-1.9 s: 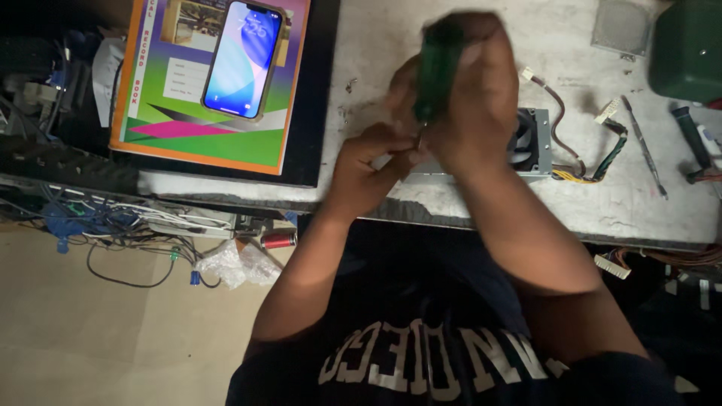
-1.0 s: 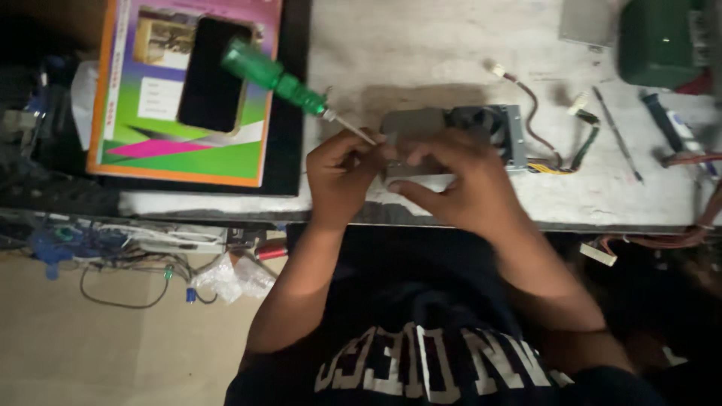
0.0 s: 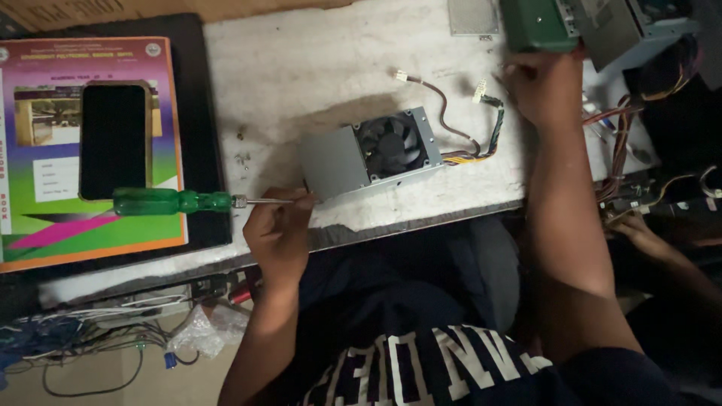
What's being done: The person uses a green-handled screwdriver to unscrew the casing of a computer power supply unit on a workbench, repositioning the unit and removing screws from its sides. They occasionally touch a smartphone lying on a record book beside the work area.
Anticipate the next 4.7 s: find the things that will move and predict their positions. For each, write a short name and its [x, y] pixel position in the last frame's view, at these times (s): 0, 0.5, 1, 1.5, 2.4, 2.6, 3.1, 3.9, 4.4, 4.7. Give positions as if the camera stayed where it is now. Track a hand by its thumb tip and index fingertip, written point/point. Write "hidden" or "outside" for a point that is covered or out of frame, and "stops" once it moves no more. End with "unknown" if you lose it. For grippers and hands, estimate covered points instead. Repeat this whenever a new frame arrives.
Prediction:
green-handled screwdriver: [205, 202] [229, 186] [261, 61] [290, 54] [297, 64] [291, 61] [306, 74] [311, 57] [302, 60] [295, 62]
left hand: [308, 201]/[302, 198] [317, 192]/[313, 189] [312, 123]/[310, 109] [315, 125]/[308, 106] [321, 126]/[316, 121] [315, 127]/[310, 120] [315, 123]/[318, 120] [325, 127]/[318, 121] [324, 123]/[318, 122] [320, 125]/[322, 106]
right hand: [516, 71]/[513, 62] [526, 41]/[520, 40] [294, 115]/[280, 8] [284, 82]/[280, 5] [269, 41]/[262, 21] [262, 26]/[256, 39] [266, 18]/[308, 39] outside/[298, 62] outside/[293, 42] outside/[273, 35]

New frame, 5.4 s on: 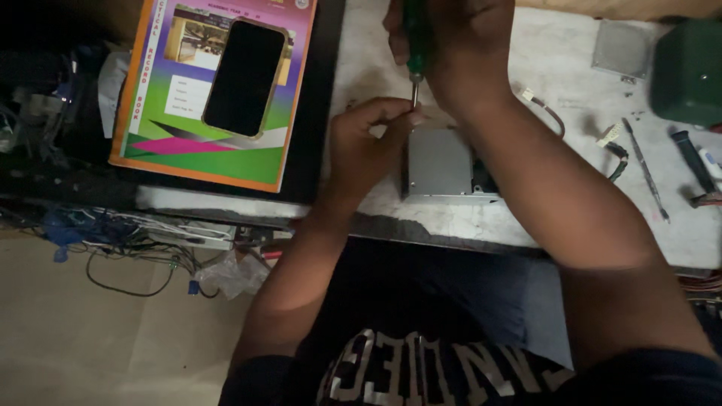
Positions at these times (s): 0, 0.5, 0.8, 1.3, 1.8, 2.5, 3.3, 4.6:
green-handled screwdriver: [416, 54] [429, 53] [414, 52] [402, 53] [423, 55] [407, 57] [395, 65] [312, 43]
left hand: [416, 118]/[415, 109] [419, 116]/[420, 100] [421, 117]/[413, 110] [420, 119]/[413, 107] [423, 114]/[412, 105] [420, 118]/[409, 108] [416, 120]/[407, 110] [390, 100]/[377, 79]
right hand: outside/[412, 16] outside/[424, 58] outside/[399, 35] [411, 21]/[391, 32] [406, 10]/[415, 6] [425, 9]/[400, 30] [409, 20]/[382, 42] [427, 142]/[418, 125]

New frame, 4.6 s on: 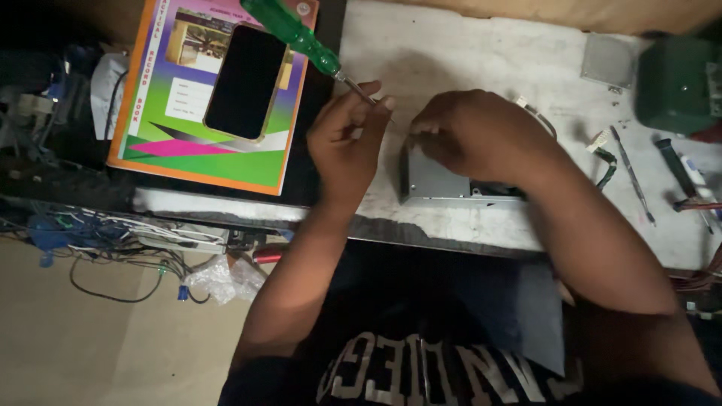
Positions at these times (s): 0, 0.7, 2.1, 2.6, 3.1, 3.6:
green-handled screwdriver: [312, 48] [329, 45] [415, 52] [436, 65] [440, 55] [426, 58]
left hand: [388, 106]/[376, 85] [398, 112]/[389, 89] [418, 121]/[416, 108] [437, 200]/[419, 125] [438, 212]/[415, 133] [437, 211]/[413, 132]
right hand: [425, 147]/[415, 130] [421, 140]/[420, 125] [417, 79]/[431, 40] [467, 54]/[431, 47] outside/[446, 52] outside/[418, 37]

